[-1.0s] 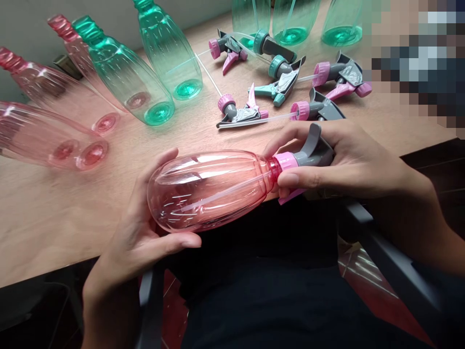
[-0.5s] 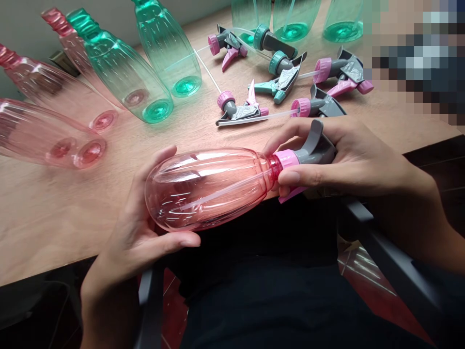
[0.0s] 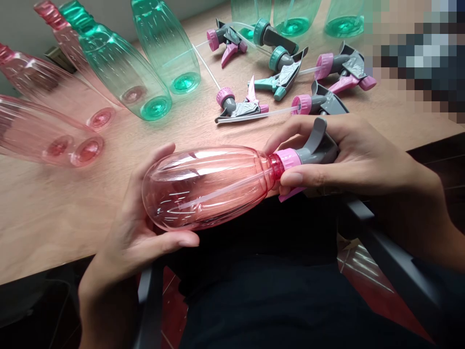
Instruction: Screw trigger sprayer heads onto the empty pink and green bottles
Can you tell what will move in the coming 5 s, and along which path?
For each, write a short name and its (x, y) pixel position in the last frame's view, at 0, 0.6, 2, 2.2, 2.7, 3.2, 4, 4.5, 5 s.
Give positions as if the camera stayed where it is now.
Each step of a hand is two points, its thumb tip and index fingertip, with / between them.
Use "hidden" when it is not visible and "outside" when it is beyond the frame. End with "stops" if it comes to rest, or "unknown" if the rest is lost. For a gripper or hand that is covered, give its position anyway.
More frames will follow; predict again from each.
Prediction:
left hand: (202, 244)/(171, 146) (202, 241)/(171, 147) (208, 239)/(164, 144) (210, 239)/(164, 143) (176, 243)/(164, 146) (208, 233)/(165, 143) stops

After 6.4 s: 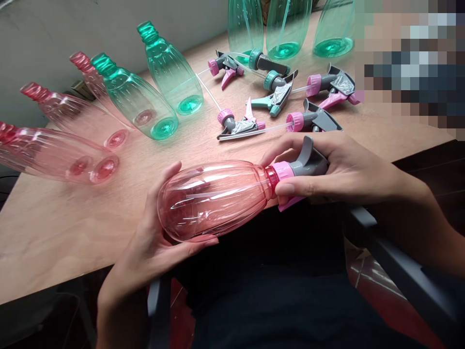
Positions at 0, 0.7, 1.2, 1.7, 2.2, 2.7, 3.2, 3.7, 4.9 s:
left hand: (215, 241)/(181, 164) (215, 243)/(181, 164) (215, 244)/(182, 164) (216, 245)/(181, 163) (218, 246)/(184, 163) (219, 247)/(184, 163) stops

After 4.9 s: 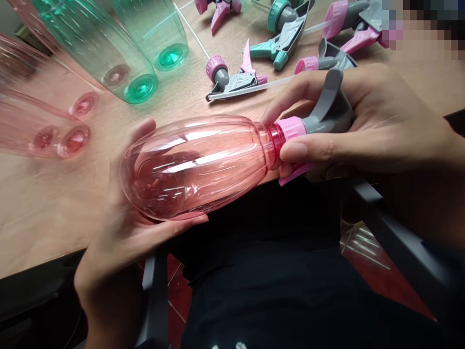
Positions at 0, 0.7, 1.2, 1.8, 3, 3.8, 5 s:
left hand: (210, 229)/(155, 122) (209, 229)/(154, 123) (204, 222)/(155, 122) stops
right hand: (275, 156)/(268, 135) (275, 161)/(265, 136) (274, 165)/(260, 137) (273, 170)/(258, 140) (274, 170)/(258, 139) (274, 166)/(259, 140) (271, 166)/(259, 140)

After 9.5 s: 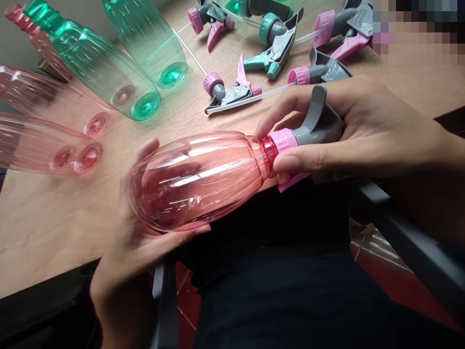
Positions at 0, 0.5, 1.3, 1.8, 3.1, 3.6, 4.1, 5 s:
left hand: (214, 238)/(159, 142) (214, 237)/(160, 143) (212, 240)/(157, 144) (216, 241)/(160, 143) (221, 237)/(164, 134) (222, 240)/(164, 137) (209, 232)/(159, 142) (202, 251)/(147, 140)
right hand: (266, 169)/(261, 149) (265, 170)/(262, 150) (266, 170)/(267, 152) (264, 170)/(262, 149) (265, 131)/(265, 149) (262, 146)/(265, 151) (275, 176)/(258, 152) (274, 180)/(253, 148)

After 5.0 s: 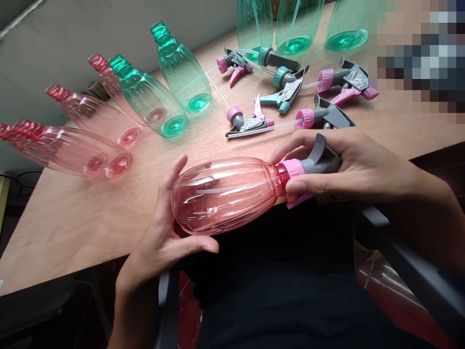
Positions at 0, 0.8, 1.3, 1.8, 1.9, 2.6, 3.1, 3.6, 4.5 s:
translucent pink bottle: (226, 196) (227, 197) (226, 196) (226, 196) (226, 195) (226, 190) (226, 192) (226, 198) (302, 23)
grey and pink trigger sprayer head: (316, 163) (315, 162) (315, 162) (314, 159) (313, 158) (307, 158) (305, 167) (325, 161) outside
left hand: (221, 253)/(187, 158) (228, 251)/(193, 158) (215, 249)/(191, 158) (223, 246)/(194, 160) (223, 247)/(193, 160) (226, 234)/(191, 162) (221, 235)/(189, 166) (218, 239)/(173, 168) (214, 223)/(195, 178)
right hand: (287, 196)/(270, 170) (285, 196)/(271, 170) (282, 193)/(268, 170) (281, 182)/(270, 167) (281, 182)/(269, 165) (273, 165)/(276, 165) (288, 128)/(271, 158) (299, 172)/(283, 152) outside

